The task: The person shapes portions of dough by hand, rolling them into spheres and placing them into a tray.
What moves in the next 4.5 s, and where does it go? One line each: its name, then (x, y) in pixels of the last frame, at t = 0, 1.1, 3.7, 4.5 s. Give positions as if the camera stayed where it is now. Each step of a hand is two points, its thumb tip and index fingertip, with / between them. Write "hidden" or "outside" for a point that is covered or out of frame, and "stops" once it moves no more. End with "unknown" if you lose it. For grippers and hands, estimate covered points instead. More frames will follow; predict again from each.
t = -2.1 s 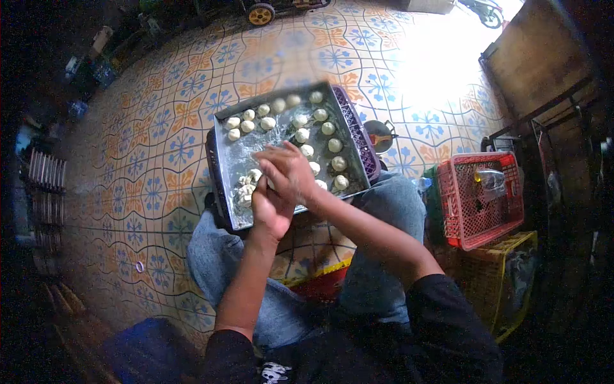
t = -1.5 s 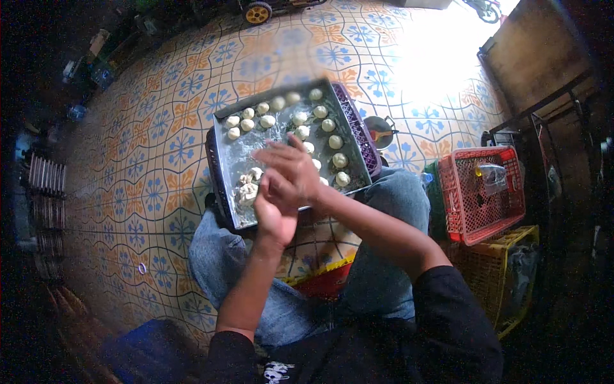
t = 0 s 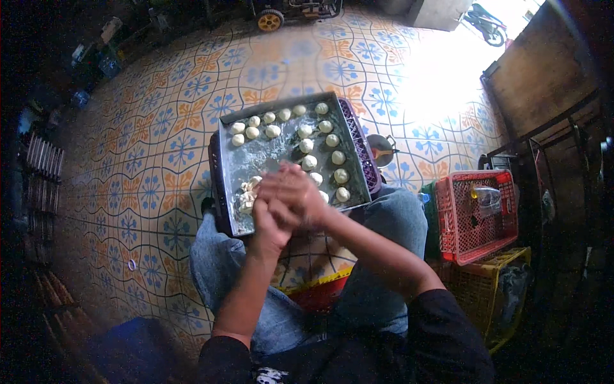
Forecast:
left hand: (270, 183)/(285, 170) (261, 186)/(280, 167) (250, 170)/(278, 152) (288, 168)/(298, 154)
right hand: (271, 212)/(261, 192) (266, 200)/(260, 184) (315, 151)/(291, 150) (279, 170)/(290, 156)

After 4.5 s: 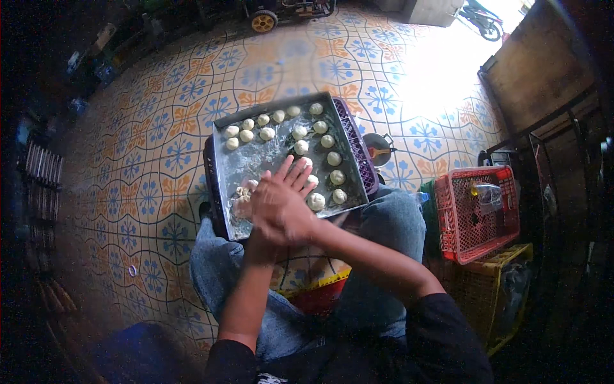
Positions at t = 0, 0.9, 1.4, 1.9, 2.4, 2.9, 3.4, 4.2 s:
dough ball: hidden hidden hidden (277, 202) (299, 190) (314, 183) (300, 195) (281, 212)
left hand: (274, 174)/(285, 158) (242, 188)/(289, 168) (232, 186)/(292, 167) (224, 196)/(278, 169) (242, 195)/(291, 183) (263, 207)/(295, 203) (180, 225)/(198, 211) (189, 231)/(203, 218)
right hand: (266, 176)/(277, 161) (272, 207)/(270, 187) (255, 209)/(261, 181) (267, 215)/(261, 193) (275, 226)/(264, 216) (315, 167)/(307, 175) (302, 190)/(294, 176) (288, 214)/(288, 210)

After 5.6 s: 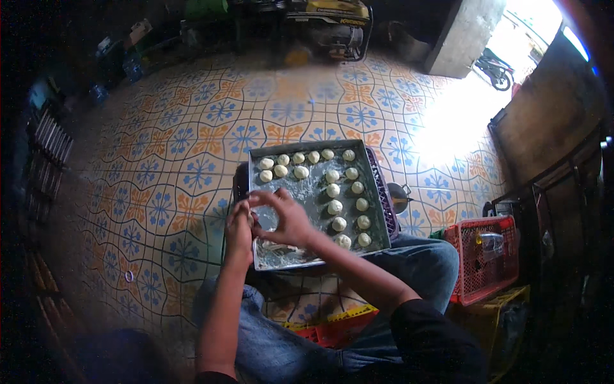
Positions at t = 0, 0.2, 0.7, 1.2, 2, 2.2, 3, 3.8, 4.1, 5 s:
piece of dough: hidden (242, 200) (275, 188) (289, 193) (258, 188) (261, 188) (273, 187) hidden hidden (243, 184)
dough ball: (301, 173) (296, 173) (308, 172) (301, 158) (303, 179) (303, 177) (296, 107) (287, 177) (284, 199) hidden
left hand: (246, 203)/(253, 199) (242, 181)/(250, 181) (265, 171)/(271, 174) (300, 188)/(289, 170) (251, 167)/(256, 174) (252, 167)/(257, 172) (266, 169)/(271, 164) (283, 167)/(289, 181) (273, 168)/(275, 178) (230, 165)/(231, 163)
right hand: (261, 224)/(259, 194) (294, 179)/(300, 165) (311, 175)/(313, 168) (303, 166)/(304, 159) (302, 193)/(307, 182) (306, 186)/(309, 183) (297, 96)/(299, 96) (288, 167)/(292, 177) (288, 218)/(300, 226) (297, 196)/(298, 181)

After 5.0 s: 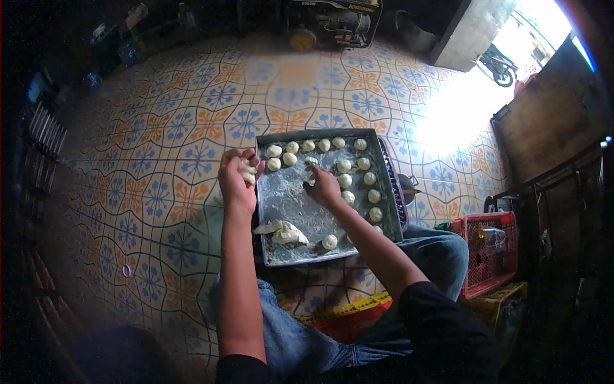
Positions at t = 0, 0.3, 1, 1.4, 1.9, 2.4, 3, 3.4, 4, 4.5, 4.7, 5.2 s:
piece of dough: (248, 174) (247, 176) (241, 177) (245, 179) (247, 179) (256, 173) (273, 177) hidden hidden hidden hidden (279, 188)
small dough scrap: (311, 161) (311, 161) (311, 161) (311, 161) (311, 160) (326, 156) (298, 170) hidden hidden hidden hidden hidden
left hand: (238, 154)/(240, 152) (235, 156)/(235, 154) (233, 159)/(232, 160) (227, 152)/(233, 168) (230, 153)/(236, 170) (235, 149)/(241, 164) (266, 156)/(273, 161) (331, 178)/(336, 173) (361, 200)/(355, 170) (341, 181)/(336, 159) (356, 191)/(359, 174) (292, 189)/(285, 191)
right hand: (305, 186)/(307, 170) (285, 201)/(284, 191) (297, 212)/(290, 198) (308, 175)/(319, 161) (309, 173)/(314, 158) (315, 162)/(319, 157) (301, 176)/(296, 172) (343, 179)/(336, 168) (353, 165)/(320, 167) (342, 179)/(312, 179) (360, 160)/(324, 166) (290, 240)/(295, 237)

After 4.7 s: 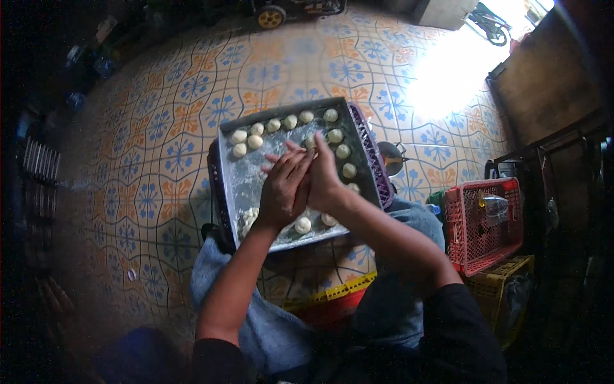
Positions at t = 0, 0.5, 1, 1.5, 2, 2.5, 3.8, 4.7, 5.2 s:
piece of dough: hidden (234, 177) hidden hidden hidden hidden hidden (314, 178) (310, 171)
left hand: (306, 173)/(310, 152) (246, 176)/(241, 179) (268, 224)/(270, 216) (277, 231)/(276, 214) (288, 191)/(300, 187) (310, 187)/(317, 177) (248, 172)/(298, 161) (292, 188)/(307, 173) (304, 172)/(297, 163)
right hand: (316, 135)/(279, 146) (266, 226)/(270, 222) (274, 223)/(278, 218) (311, 212)/(310, 209) (292, 206)/(296, 181) (318, 159)/(293, 161) (277, 212)/(270, 183) (312, 161)/(300, 160) (319, 153)/(312, 164)

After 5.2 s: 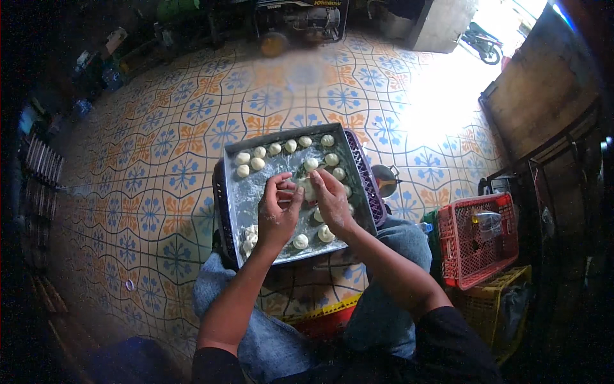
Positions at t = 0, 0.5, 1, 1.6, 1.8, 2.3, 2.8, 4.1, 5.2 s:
piece of dough: (306, 189) (308, 196) (312, 200) (319, 201) (309, 197) (310, 196) (317, 202) (308, 200) (310, 197)
left hand: (301, 190)/(295, 182) (318, 203)/(305, 192) (318, 203)/(303, 205) (324, 209)/(313, 207) (313, 201)/(302, 202) (311, 205)/(304, 201) (313, 197)/(313, 191) (312, 208)/(303, 198) (296, 181)/(294, 188)
right hand: (313, 174)/(307, 183) (315, 175)/(308, 192) (323, 174)/(312, 195) (330, 169)/(313, 188) (319, 179)/(307, 193) (316, 175)/(312, 195) (321, 173)/(319, 201) (319, 176)/(306, 183) (304, 191)/(306, 194)

